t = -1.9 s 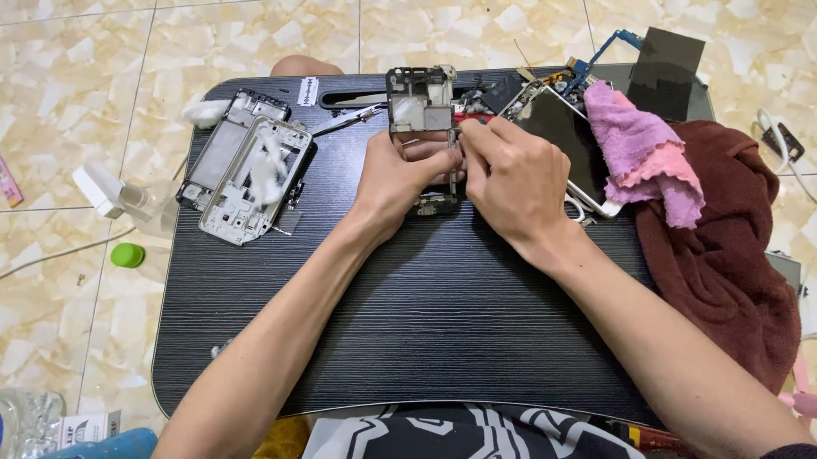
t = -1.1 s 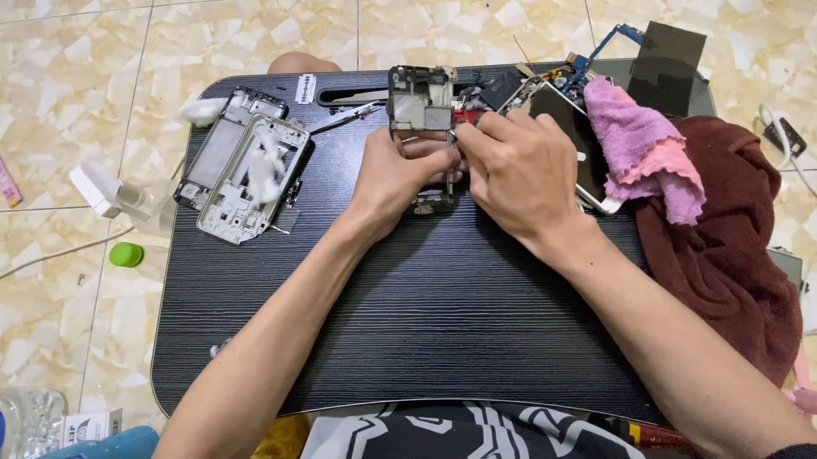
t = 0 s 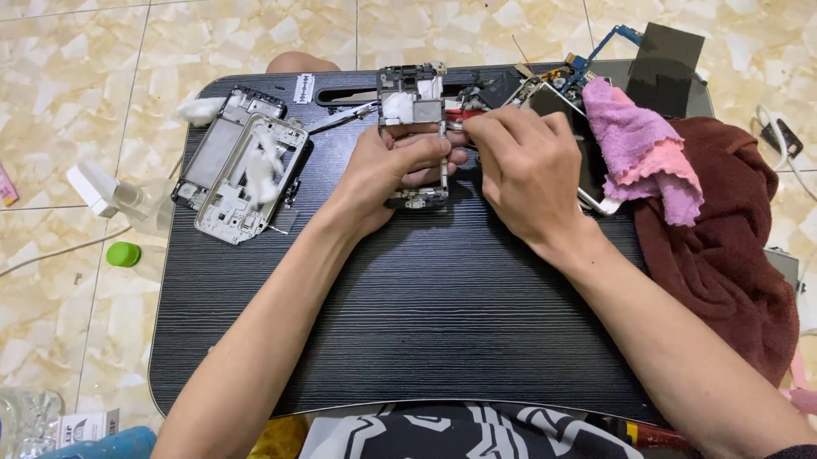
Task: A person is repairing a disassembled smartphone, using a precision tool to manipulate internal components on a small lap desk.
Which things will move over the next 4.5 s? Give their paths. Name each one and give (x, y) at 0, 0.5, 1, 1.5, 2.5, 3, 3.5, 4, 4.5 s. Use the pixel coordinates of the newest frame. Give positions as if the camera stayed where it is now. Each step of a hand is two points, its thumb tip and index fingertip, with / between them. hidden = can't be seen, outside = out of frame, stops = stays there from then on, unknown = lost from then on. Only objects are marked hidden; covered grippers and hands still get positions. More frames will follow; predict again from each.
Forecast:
black and silver phone midframe: (414, 130) (415, 131) (413, 134) (413, 133) (403, 126) (397, 123) (400, 127) (411, 132) (410, 133)
left hand: (457, 142)/(452, 131) (462, 145)/(454, 129) (462, 148)/(450, 128) (464, 147)/(451, 126) (449, 135)/(437, 107) (436, 136)/(431, 108) (429, 144)/(427, 111) (373, 86)/(456, 114) (356, 89)/(449, 115)
right hand: (477, 126)/(466, 127) (475, 125)/(454, 130) (477, 132)/(452, 138) (478, 132)/(453, 140) (472, 128)/(452, 127) (479, 131)/(464, 120) (463, 145)/(463, 135) (478, 139)/(453, 123) (484, 132)/(458, 120)

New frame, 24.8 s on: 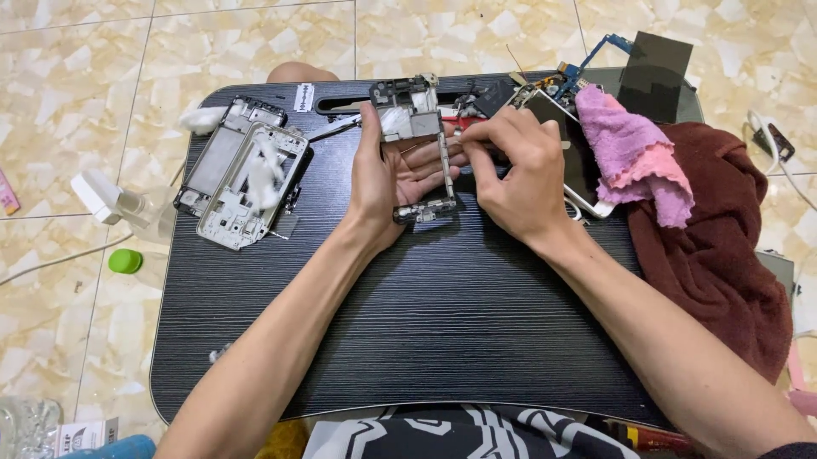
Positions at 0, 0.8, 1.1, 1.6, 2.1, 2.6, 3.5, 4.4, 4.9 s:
left hand: (355, 108)/(453, 126) (355, 105)/(453, 124) (356, 104)/(455, 124) (355, 106)/(453, 124) (352, 107)/(452, 123) (352, 107)/(451, 123) (346, 107)/(447, 121) (344, 116)/(440, 117) (343, 128)/(441, 123)

